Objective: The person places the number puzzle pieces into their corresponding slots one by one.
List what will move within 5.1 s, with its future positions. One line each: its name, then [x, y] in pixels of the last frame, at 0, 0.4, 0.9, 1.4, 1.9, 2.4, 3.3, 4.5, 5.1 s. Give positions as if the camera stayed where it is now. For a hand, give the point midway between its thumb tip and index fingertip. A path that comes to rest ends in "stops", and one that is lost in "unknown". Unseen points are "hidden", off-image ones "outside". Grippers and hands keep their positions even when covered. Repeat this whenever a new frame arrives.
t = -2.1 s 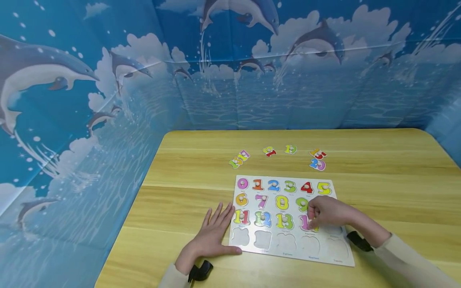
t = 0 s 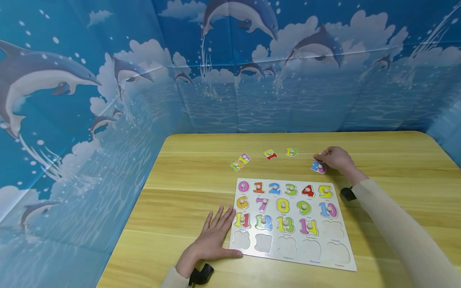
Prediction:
orange and red number 15 puzzle piece: [318, 156] [317, 155] [317, 156] [328, 176] [335, 228] [331, 229] [329, 228] hidden hidden
right hand: [326, 158] [327, 157] [326, 156] [337, 176] [346, 226] [339, 230] [339, 231] [244, 165] [244, 168]

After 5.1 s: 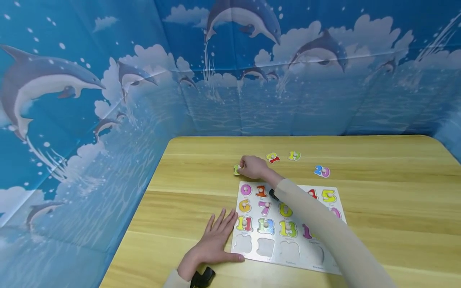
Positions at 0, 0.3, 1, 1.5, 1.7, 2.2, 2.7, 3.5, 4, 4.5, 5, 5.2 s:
green and yellow number 16 puzzle piece: [238, 170] [240, 187] [244, 242] [239, 243] [239, 243] [240, 245] stops
yellow and pink number 17 puzzle piece: [246, 162] [246, 162] [246, 162] [246, 162] [246, 162] [246, 162] [246, 162] [244, 161] [245, 163] [254, 171] [270, 232] [273, 245]
right hand: [247, 171] [249, 188] [256, 244] [250, 246] [250, 245] [251, 246] [246, 196] [253, 162] [254, 164] [260, 172] [277, 229] [278, 242]

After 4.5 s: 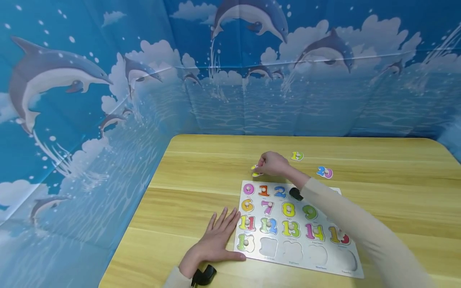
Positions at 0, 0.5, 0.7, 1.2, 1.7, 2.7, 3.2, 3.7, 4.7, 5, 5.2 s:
yellow and pink number 17 puzzle piece: [257, 170] [274, 231] [276, 245] [268, 246] stops
red and lime number 18 puzzle piece: [277, 157] [277, 157] [277, 157] [277, 157] [277, 157] [277, 157] [275, 157] [277, 161] [296, 234] [295, 249] [293, 249]
right hand: [264, 171] [281, 228] [282, 241] [276, 244] [276, 246] [283, 169] [282, 157] [285, 161] [304, 232] [303, 248] [301, 249]

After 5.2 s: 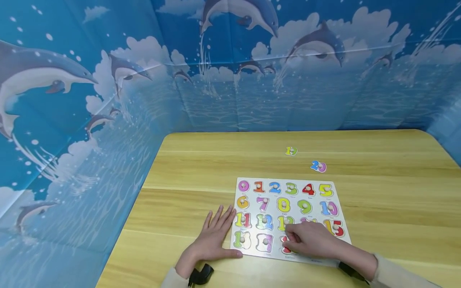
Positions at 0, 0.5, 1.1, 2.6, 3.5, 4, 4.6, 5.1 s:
yellow and green number 19 puzzle piece: hidden hidden hidden [292, 153] [317, 249] [312, 249] stops
right hand: [296, 244] [294, 246] [293, 245] [301, 154] [325, 250] [320, 251] [320, 252] [319, 183]

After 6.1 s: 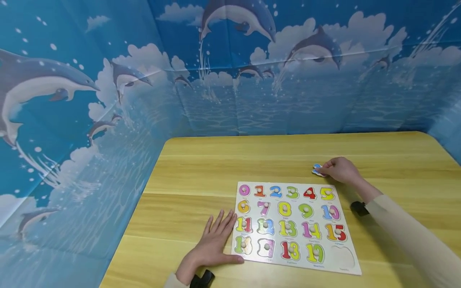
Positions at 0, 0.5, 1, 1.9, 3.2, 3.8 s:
blue and pink number 20 puzzle piece: [319, 170] [343, 221] [346, 259] [338, 255] stops
right hand: [328, 172] [351, 218] [354, 257] [346, 255] stops

